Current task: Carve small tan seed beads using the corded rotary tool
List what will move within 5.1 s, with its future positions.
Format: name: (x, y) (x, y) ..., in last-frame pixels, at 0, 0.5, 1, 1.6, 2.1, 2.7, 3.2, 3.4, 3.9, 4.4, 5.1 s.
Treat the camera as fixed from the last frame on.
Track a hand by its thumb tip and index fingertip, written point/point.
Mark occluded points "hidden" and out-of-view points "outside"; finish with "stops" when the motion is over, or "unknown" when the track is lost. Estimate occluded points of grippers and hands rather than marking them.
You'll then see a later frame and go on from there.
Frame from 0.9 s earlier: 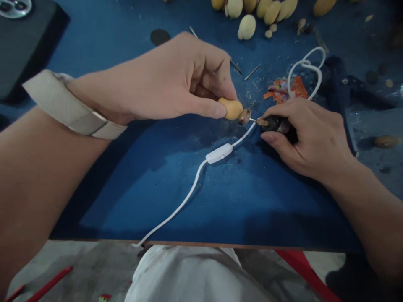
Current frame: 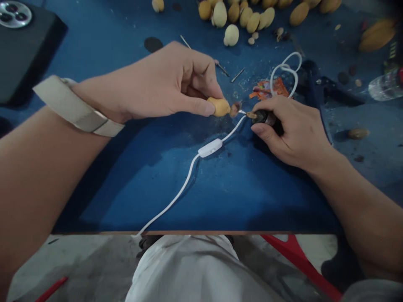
tan seed bead: (220, 107) (220, 106) (221, 106) (222, 105) (218, 103) (195, 127) (189, 123) (193, 119) (212, 132) (211, 136) (230, 122)
black corded rotary tool: (265, 117) (265, 117) (265, 115) (279, 116) (389, 94) (396, 90) (382, 94) (378, 97) (305, 119) (335, 132) (326, 139)
left hand: (218, 109)/(212, 106) (218, 109)/(214, 104) (224, 111)/(211, 106) (222, 106)/(211, 105) (223, 102)/(214, 102) (208, 136)/(193, 144) (203, 134)/(187, 137) (212, 132)/(191, 132) (242, 131)/(315, 89) (241, 138)/(304, 107) (248, 156)/(364, 128)
right hand: (247, 127)/(242, 113) (247, 127)/(243, 112) (247, 122)/(244, 110) (255, 131)/(261, 108) (379, 111)/(322, 96) unknown

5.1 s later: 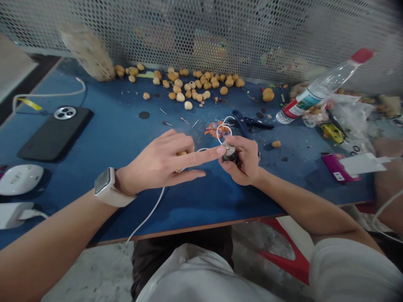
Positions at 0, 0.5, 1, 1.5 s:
tan seed bead: (182, 154) (182, 156) (170, 159) (168, 160)
left hand: (199, 169)/(223, 150) (196, 166)/(223, 154) (182, 169)/(176, 169) (183, 166)/(173, 171)
right hand: (218, 173)/(219, 140) (214, 172)/(213, 140) (221, 172)/(222, 139) (223, 167)/(212, 157)

